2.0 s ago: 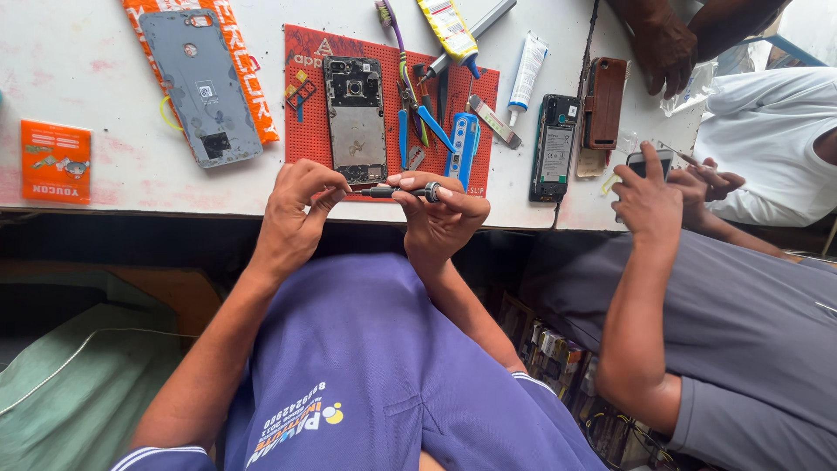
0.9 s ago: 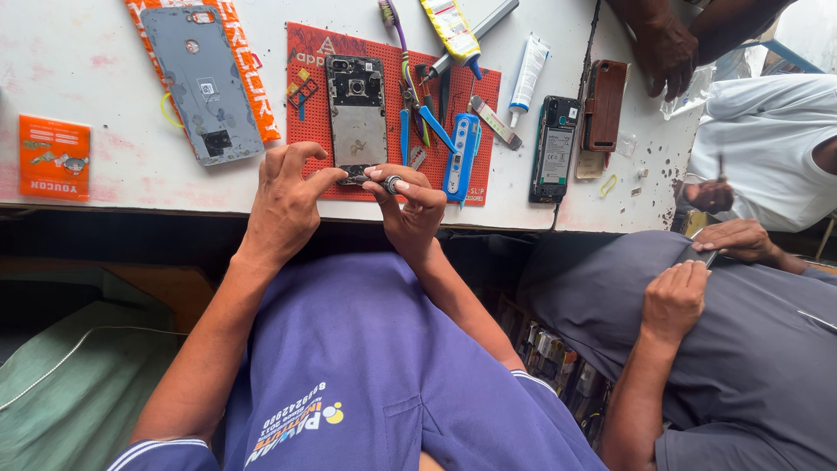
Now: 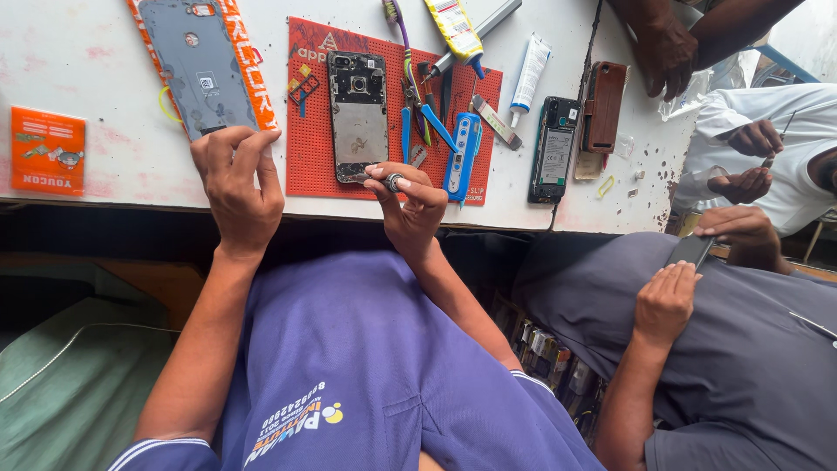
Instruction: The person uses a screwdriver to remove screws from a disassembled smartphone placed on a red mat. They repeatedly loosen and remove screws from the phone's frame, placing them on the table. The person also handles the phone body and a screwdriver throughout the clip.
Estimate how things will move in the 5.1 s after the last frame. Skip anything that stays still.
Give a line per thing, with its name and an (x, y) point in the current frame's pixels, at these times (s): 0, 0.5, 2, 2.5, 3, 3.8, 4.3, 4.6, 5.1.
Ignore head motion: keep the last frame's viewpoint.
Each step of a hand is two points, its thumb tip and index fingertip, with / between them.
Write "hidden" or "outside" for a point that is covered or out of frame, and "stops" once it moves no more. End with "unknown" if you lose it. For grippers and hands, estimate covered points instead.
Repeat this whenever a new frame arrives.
black precision screwdriver: (386, 181) (373, 174) (366, 181) (419, 153) (420, 140) (430, 105) (419, 127) (413, 123) (403, 51)
left hand: (268, 148)/(276, 135) (266, 149)/(272, 137) (296, 119)/(289, 117) (296, 108)/(287, 106) (288, 99)/(281, 101) (326, 129)/(321, 123) (332, 130)/(328, 128) (335, 122)/(331, 122) (346, 64)/(342, 55)
right hand: (369, 186)/(402, 180) (360, 190)/(388, 178) (358, 184)/(382, 177) (413, 159)/(454, 143) (417, 149)/(456, 130) (431, 114)/(489, 95) (413, 139)/(472, 121) (397, 139)/(457, 121) (394, 66)/(440, 43)

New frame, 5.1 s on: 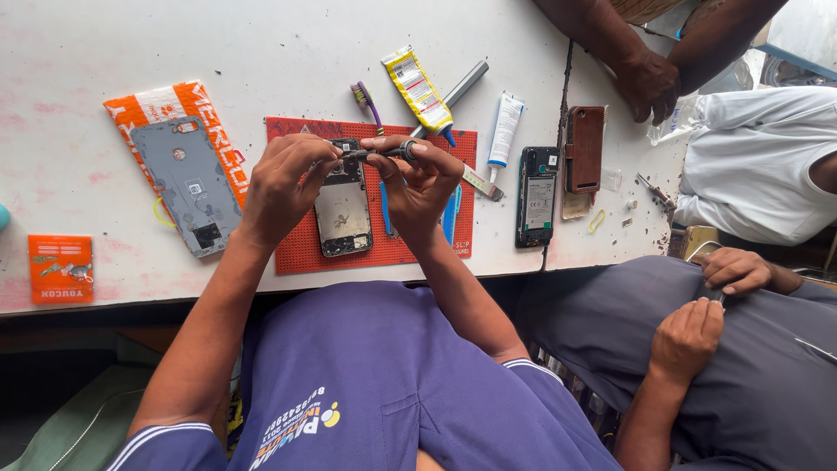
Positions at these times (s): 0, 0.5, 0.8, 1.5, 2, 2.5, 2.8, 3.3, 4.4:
black precision screwdriver: (381, 153) (368, 147) (363, 146) (359, 144) (351, 157) (353, 149) (346, 148) (347, 144) (376, 175)
left hand: (336, 162)/(331, 157) (330, 161)/(328, 151) (321, 161)/(326, 150) (313, 155)/(317, 146) (206, 164)/(198, 157) (132, 214)/(121, 214) (140, 218)/(131, 218) (225, 189)/(219, 186) (337, 216)/(311, 192)
right hand: (375, 164)/(411, 146) (363, 157)/(391, 140) (355, 159)/(380, 143) (348, 159)/(372, 141) (336, 160)/(363, 149) (343, 152)/(368, 142) (336, 153)/(360, 143) (337, 149)/(361, 137) (367, 193)/(373, 180)

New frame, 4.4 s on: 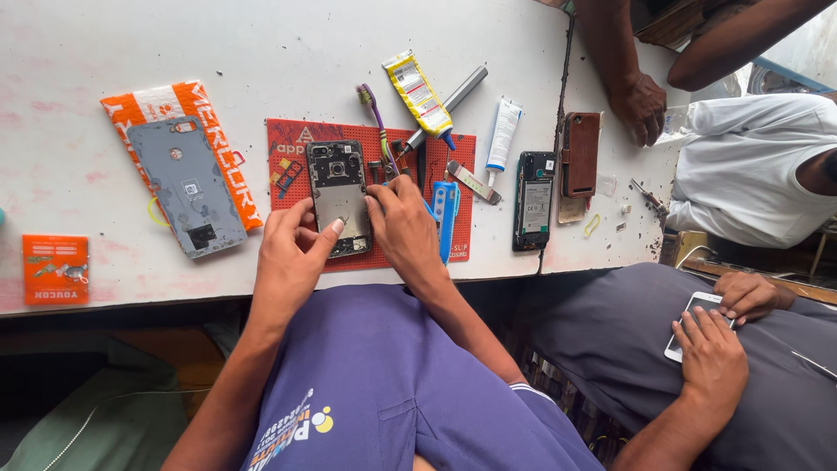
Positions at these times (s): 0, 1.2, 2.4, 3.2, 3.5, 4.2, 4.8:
opened smartphone with silver inner plate: (340, 199) (325, 199) (342, 217) (336, 239) (335, 235) (351, 238) (403, 253)
left hand: (336, 223)/(310, 199) (321, 223)/(320, 192) (329, 232)/(321, 187) (316, 207)/(301, 180) (304, 192)/(305, 180) (288, 195)/(290, 189) (209, 200)/(117, 170)
right hand: (367, 200)/(372, 187) (363, 231)/(361, 209) (375, 216)/(358, 197) (368, 229)/(324, 241) (366, 233)/(342, 211) (367, 227)/(333, 227) (427, 243)/(359, 236)

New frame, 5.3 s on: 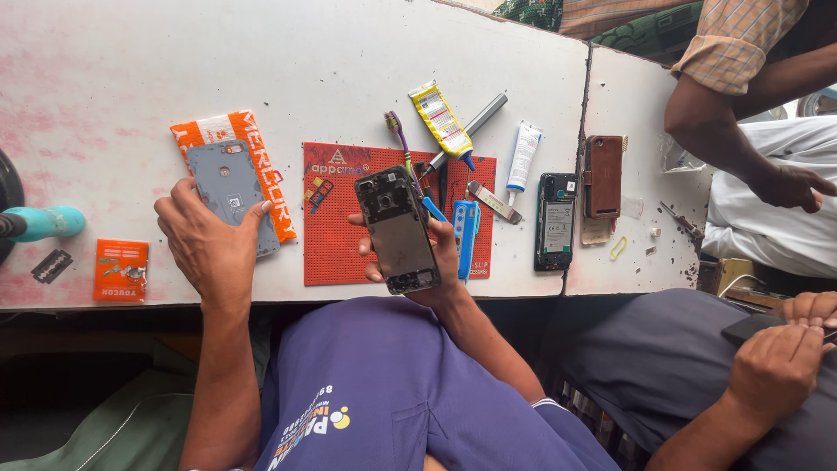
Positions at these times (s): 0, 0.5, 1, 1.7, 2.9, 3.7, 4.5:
opened smartphone with silver inner plate: (398, 230) (383, 234) (370, 233) (366, 219) (382, 232) (423, 243) (425, 242)
grey phone back cover: (233, 199) (231, 192) (226, 191) (217, 190) (239, 199) stops
small SIM card tray: (320, 192) (320, 192) (320, 192) (320, 192) (315, 196) (382, 220) (380, 215)
left hand: (270, 208)/(193, 185) (265, 204)/(191, 179) (245, 199)/(185, 181) (205, 200)/(205, 166) (318, 201)/(301, 200) (367, 222)/(369, 215) (368, 230)/(370, 217)
right hand: (435, 212)/(367, 198) (412, 220)/(362, 201) (399, 225)/(378, 209) (384, 243)/(396, 197) (386, 248)/(381, 197) (444, 240)/(411, 209) (449, 243)/(419, 208)

